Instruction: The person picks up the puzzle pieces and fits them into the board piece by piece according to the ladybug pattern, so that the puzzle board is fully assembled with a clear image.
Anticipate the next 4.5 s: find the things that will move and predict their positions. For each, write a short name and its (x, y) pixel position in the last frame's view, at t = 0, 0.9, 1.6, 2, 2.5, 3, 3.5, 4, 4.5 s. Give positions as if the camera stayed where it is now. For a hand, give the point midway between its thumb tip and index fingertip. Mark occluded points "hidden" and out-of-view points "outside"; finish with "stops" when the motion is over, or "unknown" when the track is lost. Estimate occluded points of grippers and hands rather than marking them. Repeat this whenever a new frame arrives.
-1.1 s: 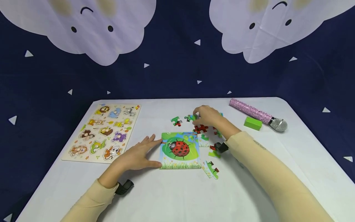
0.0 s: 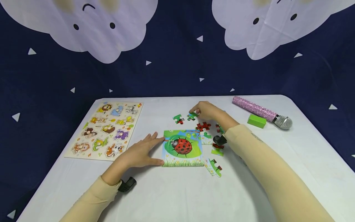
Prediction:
green jigsaw piece with ladybug antennae: (192, 116) (192, 116) (192, 117) (192, 118) (183, 128) (175, 135) stops
right hand: (196, 114) (193, 117) (194, 117) (193, 119) (185, 128) (176, 136) (173, 138) stops

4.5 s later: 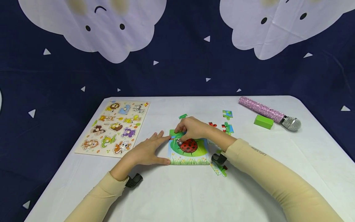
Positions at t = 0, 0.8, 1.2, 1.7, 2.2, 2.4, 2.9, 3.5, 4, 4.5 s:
right hand: (177, 138) (178, 137) (179, 137) (180, 137) (182, 133) (186, 130) (193, 123) (202, 117) (209, 113) (208, 111)

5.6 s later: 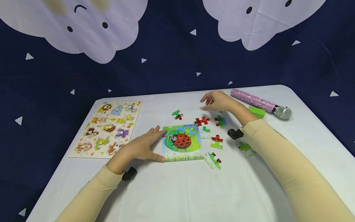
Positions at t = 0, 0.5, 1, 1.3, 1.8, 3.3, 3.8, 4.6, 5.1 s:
blue-green jigsaw piece with red tip: (220, 121) (220, 121) (220, 121) (220, 121) (220, 121) (220, 119) (221, 120) (220, 119) (204, 121)
right hand: (203, 106) (210, 106) (219, 104) (222, 105) (220, 115) (217, 122) (221, 122) (221, 122) (206, 121)

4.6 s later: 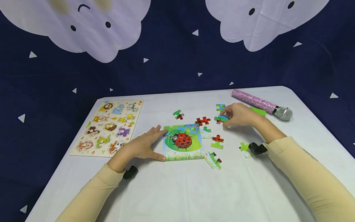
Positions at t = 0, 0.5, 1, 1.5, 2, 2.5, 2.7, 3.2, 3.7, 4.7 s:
blue-green jigsaw piece with red tip: (221, 119) (205, 121) (191, 127) (184, 130) stops
right hand: (222, 122) (207, 121) (193, 127) (185, 131) (182, 133) (181, 133) (181, 134) (180, 133) (181, 133) (190, 123)

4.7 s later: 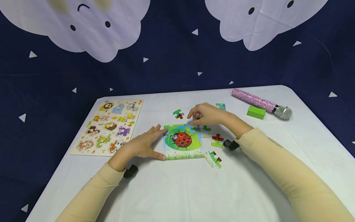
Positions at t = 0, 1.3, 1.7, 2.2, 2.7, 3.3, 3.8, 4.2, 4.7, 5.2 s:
blue and light green corner jigsaw piece: (221, 106) (221, 107) (221, 107) (221, 108) (220, 108) (219, 111) (212, 114) (206, 118) (200, 124) (195, 129)
right hand: (190, 122) (220, 108) (222, 108) (223, 109) (223, 109) (220, 111) (214, 113) (208, 117) (202, 125) (197, 131)

